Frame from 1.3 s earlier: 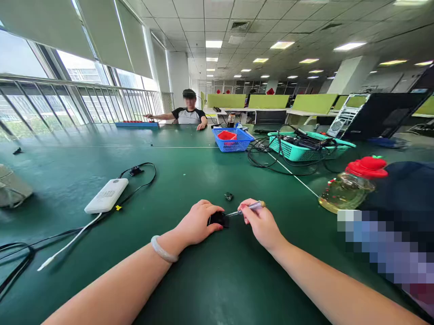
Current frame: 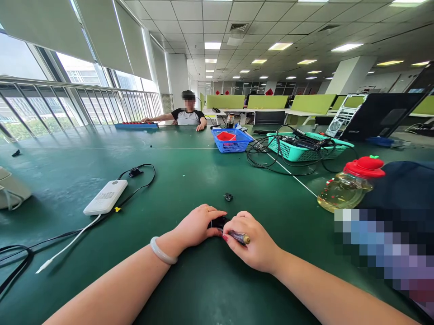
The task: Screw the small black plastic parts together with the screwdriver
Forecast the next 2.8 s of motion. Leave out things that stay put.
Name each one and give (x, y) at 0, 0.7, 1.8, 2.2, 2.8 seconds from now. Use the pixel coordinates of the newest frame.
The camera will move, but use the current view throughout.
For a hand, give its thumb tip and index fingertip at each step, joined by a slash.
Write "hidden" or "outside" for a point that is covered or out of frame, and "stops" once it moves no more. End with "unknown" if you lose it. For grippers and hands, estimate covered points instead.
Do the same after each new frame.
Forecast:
screwdriver: (235, 236) (243, 219) (249, 203) (247, 213) (254, 207)
black plastic frame mount: (218, 222) (219, 218) (211, 214) (209, 213) (213, 221)
small black plastic knob: (228, 197) (228, 197) (228, 197) (218, 213) hidden
left hand: (225, 232)/(228, 215) (225, 224)/(230, 212) (225, 231)/(230, 219) (215, 215)/(215, 203) (220, 225)/(222, 219)
right hand: (227, 233)/(228, 240) (233, 217)/(232, 224) (242, 201)/(240, 202) (242, 205)/(242, 217) (255, 194)/(250, 208)

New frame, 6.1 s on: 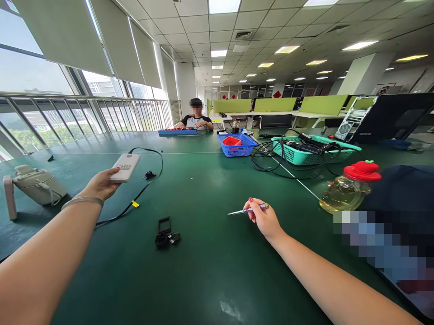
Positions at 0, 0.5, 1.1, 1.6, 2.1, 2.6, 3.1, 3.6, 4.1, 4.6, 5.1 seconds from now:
black plastic frame mount: (163, 233) (163, 233) (163, 233) (172, 239) (120, 226) (111, 234) (111, 235) (111, 233) (113, 230) (115, 228) (121, 224)
white power bank: (124, 167) (134, 187) (138, 186) (131, 192) stops
left hand: (120, 170)/(120, 169) (130, 188)/(129, 188) (143, 193)/(136, 189) (176, 247)/(185, 231) (121, 241)/(129, 232) (105, 224)/(104, 220) (102, 230)/(100, 231) (106, 235)/(105, 232) (106, 235)/(103, 238) (108, 234)/(108, 232) (123, 233)/(122, 221)

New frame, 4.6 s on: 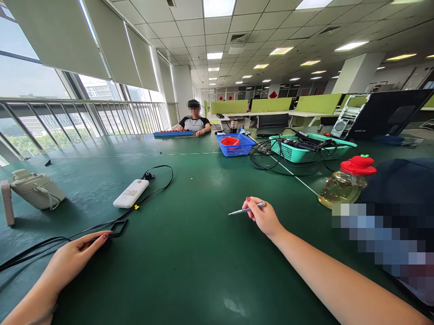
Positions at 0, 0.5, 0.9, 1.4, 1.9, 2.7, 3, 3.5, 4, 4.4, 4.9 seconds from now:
screwdriver: (248, 209) (247, 209) (247, 210) (247, 210) (247, 209) (248, 209) (248, 209) (250, 205) (247, 205) (242, 227) (238, 230)
black plastic frame mount: (115, 230) (121, 226) (121, 231) (121, 232) (106, 240) (103, 241) (101, 244) (212, 211) (220, 212) stops
left hand: (108, 236)/(108, 235) (124, 234)/(122, 222) (124, 234)/(125, 227) (126, 234)/(126, 223) (100, 245)/(115, 229) (98, 245)/(113, 232) (102, 244)/(112, 229) (212, 213)/(217, 204) (223, 216)/(224, 197) (222, 214)/(223, 204) (221, 215)/(223, 205)
right hand: (245, 197)/(244, 211) (245, 197)/(243, 211) (245, 198)/(243, 212) (245, 197)/(243, 212) (245, 197)/(243, 212) (245, 197)/(244, 211) (245, 197)/(244, 212) (247, 197)/(245, 208) (241, 206)/(238, 204) (234, 225)/(236, 231) (230, 228)/(232, 232)

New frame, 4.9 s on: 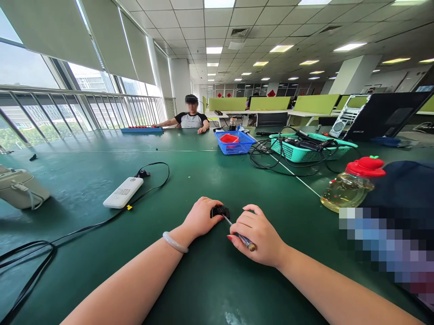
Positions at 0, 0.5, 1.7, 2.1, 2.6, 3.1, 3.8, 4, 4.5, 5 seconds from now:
screwdriver: (241, 236) (238, 241) (235, 243) (232, 243) (234, 235) (228, 223) (223, 234) (225, 237) (224, 232) (230, 234)
right hand: (232, 233)/(234, 237) (227, 240)/(232, 241) (225, 243)/(230, 243) (224, 247)/(224, 240) (228, 234)/(222, 228) (236, 230)/(223, 231) (227, 244)/(214, 243) (223, 247)/(215, 243) (225, 247)/(219, 250) (227, 237)/(227, 240)

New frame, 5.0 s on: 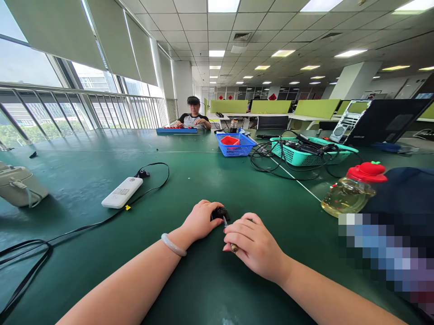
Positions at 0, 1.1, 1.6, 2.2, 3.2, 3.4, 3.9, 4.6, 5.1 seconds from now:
screwdriver: (230, 237) (234, 230) (230, 234) (224, 235) (237, 220) (244, 212) (247, 208) (247, 215) (238, 228)
small black plastic knob: hidden hidden hidden hidden hidden (230, 209) hidden hidden (249, 210)
left hand: (220, 220)/(224, 209) (220, 219)/(224, 209) (218, 218)/(224, 208) (218, 219)/(223, 207) (221, 219)/(224, 204) (221, 220)/(222, 200) (222, 222)/(227, 210) stops
right hand: (226, 240)/(226, 244) (232, 234)/(230, 230) (229, 239)/(223, 239) (225, 253)/(221, 258) (240, 223)/(235, 225) (245, 213)/(241, 213) (247, 204)/(247, 205) (246, 213)/(242, 214) (237, 231)/(233, 232)

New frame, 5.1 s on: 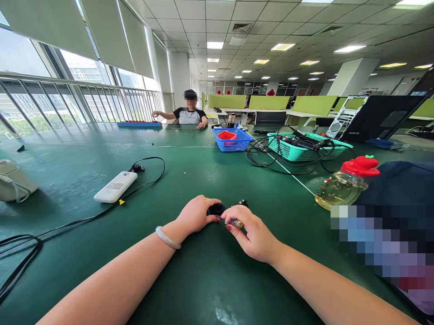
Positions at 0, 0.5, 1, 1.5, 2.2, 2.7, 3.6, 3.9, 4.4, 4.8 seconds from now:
screwdriver: (232, 221) (240, 214) (239, 209) (272, 194) (253, 202) (254, 211) stops
black plastic frame mount: (216, 210) (216, 210) (214, 208) (217, 211) (217, 214) (224, 218) hidden hidden (89, 234) (82, 242)
small black plastic knob: (243, 203) (243, 203) (243, 203) (243, 203) (228, 214) (230, 219) hidden hidden hidden (95, 231)
left hand: (219, 218)/(221, 202) (219, 218)/(222, 205) (220, 213)/(221, 202) (207, 204)/(211, 196) (224, 220)/(226, 202) (232, 223)/(235, 216) (159, 245)/(170, 236) (112, 225)/(121, 217) (93, 219)/(98, 212) (87, 217)/(88, 208)
right hand: (230, 223)/(227, 224) (238, 215)/(234, 213) (237, 209)/(233, 208) (275, 184)/(276, 186) (255, 192)/(255, 195) (255, 190)/(255, 191) (253, 188)/(255, 190) (253, 187)/(254, 189) (259, 185)/(259, 189) (259, 187)/(259, 190)

